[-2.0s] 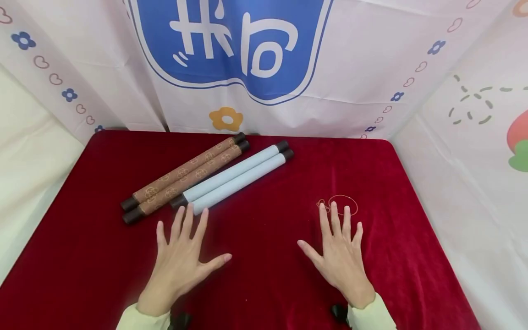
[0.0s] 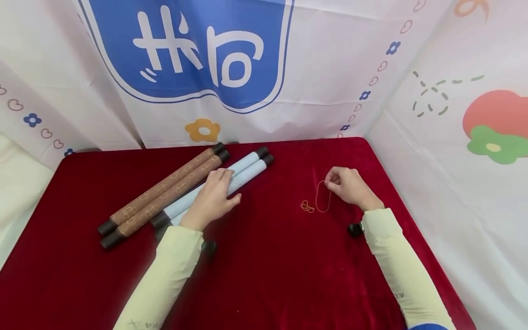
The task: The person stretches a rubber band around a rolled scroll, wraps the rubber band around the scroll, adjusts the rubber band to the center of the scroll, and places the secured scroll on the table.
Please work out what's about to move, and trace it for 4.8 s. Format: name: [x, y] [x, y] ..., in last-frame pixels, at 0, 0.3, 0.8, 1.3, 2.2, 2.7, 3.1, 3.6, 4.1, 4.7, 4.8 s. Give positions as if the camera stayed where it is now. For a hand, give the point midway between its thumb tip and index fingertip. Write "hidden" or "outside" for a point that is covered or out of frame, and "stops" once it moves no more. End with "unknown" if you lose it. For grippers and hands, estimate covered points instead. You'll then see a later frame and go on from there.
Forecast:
light blue rolled scroll: [214, 189] [213, 188] [213, 189] [214, 191] [216, 204] [215, 218] [209, 223] [209, 222] [212, 224] [216, 229] [216, 227]
thin tan rubber band: [323, 196] [319, 183] [313, 174] [304, 167] [295, 164] [283, 173] [271, 175] [266, 173] [269, 183] stops
left hand: [229, 184] [226, 177] [236, 174] [235, 175] [240, 189] [241, 202] [235, 202] [234, 199] [241, 205] [246, 209] [246, 208]
right hand: [319, 184] [316, 174] [307, 166] [298, 159] [287, 157] [274, 165] [266, 171] [266, 177] [261, 175] [260, 182] [261, 183]

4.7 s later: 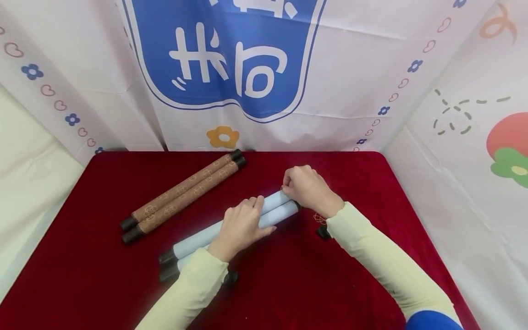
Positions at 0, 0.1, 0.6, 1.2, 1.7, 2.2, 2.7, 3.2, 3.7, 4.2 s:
light blue rolled scroll: [233, 231] [233, 229] [234, 226] [236, 231] [238, 233] [238, 231] [227, 218] [226, 217] [233, 214] [234, 225]
thin tan rubber band: [286, 190] [285, 190] [285, 190] [284, 197] [281, 199] [279, 198] [279, 197] [279, 200] [280, 201] [293, 205]
left hand: [261, 214] [261, 213] [261, 209] [263, 216] [266, 220] [272, 209] [262, 194] [264, 194] [266, 187] [264, 202]
right hand: [277, 188] [277, 190] [281, 198] [279, 196] [277, 196] [275, 202] [281, 221] [273, 234] [264, 232] [307, 227]

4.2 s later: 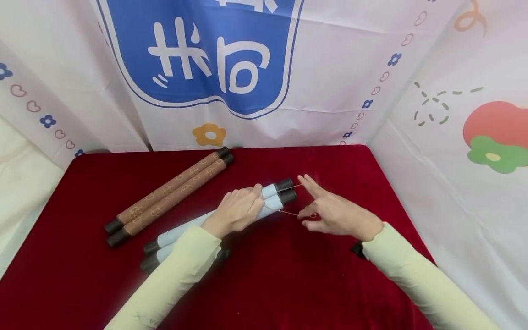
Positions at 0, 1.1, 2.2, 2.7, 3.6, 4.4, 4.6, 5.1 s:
thin tan rubber band: [280, 201] [272, 207] [269, 209] [265, 210] [262, 210] [255, 211] [253, 212] [249, 211]
left hand: [252, 199] [263, 199] [272, 204] [270, 204] [270, 205] [255, 209] [264, 206] [247, 210]
right hand: [295, 222] [286, 183] stops

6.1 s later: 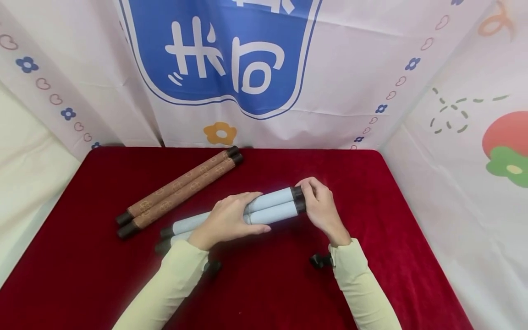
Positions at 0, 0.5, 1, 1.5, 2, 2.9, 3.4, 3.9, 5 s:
light blue rolled scroll: [233, 218] [236, 217] [243, 214] [248, 201] [256, 189] stops
thin tan rubber band: [248, 215] [242, 215] [248, 213] [255, 198] [265, 184] stops
thin tan rubber band: hidden hidden hidden [318, 216] [318, 214] [315, 214] [280, 206] [269, 205] [270, 205]
left hand: [257, 211] [239, 216] [228, 218] [235, 204] [246, 189] [248, 184] [263, 198] [263, 206] [261, 207]
right hand: [292, 185] [292, 185] [296, 183] [315, 191] [311, 210] [306, 210] [277, 201] [267, 200] [266, 203]

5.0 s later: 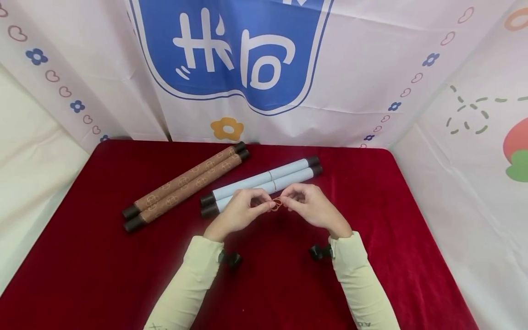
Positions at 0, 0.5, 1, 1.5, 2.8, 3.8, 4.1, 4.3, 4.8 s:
thin tan rubber band: [276, 204] [278, 201] [278, 207] [279, 202] [271, 196] [286, 203] stops
left hand: [267, 205] [255, 197] [271, 207] [260, 204] [267, 200] [209, 178] [190, 178] stops
right hand: [273, 201] [277, 199] [271, 207] [285, 200] [260, 191] [271, 199] [274, 202] stops

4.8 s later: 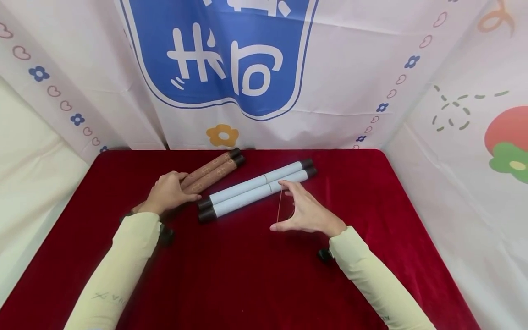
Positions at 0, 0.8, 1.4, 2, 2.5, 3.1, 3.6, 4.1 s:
brown patterned rolled scroll: [183, 191] [184, 197] [202, 210] [214, 218] [215, 224] [216, 226] [220, 227] [225, 233]
thin tan rubber band: [281, 207] [282, 199] [278, 195] [273, 196] [275, 210] [279, 208] [274, 210] [276, 216]
left hand: [188, 187] [186, 198] [203, 213] [214, 221] [217, 226] [218, 225] [223, 226] [230, 232]
right hand: [269, 204] [266, 193] [263, 191] [260, 196] [264, 212] [273, 190] [268, 210] [272, 210]

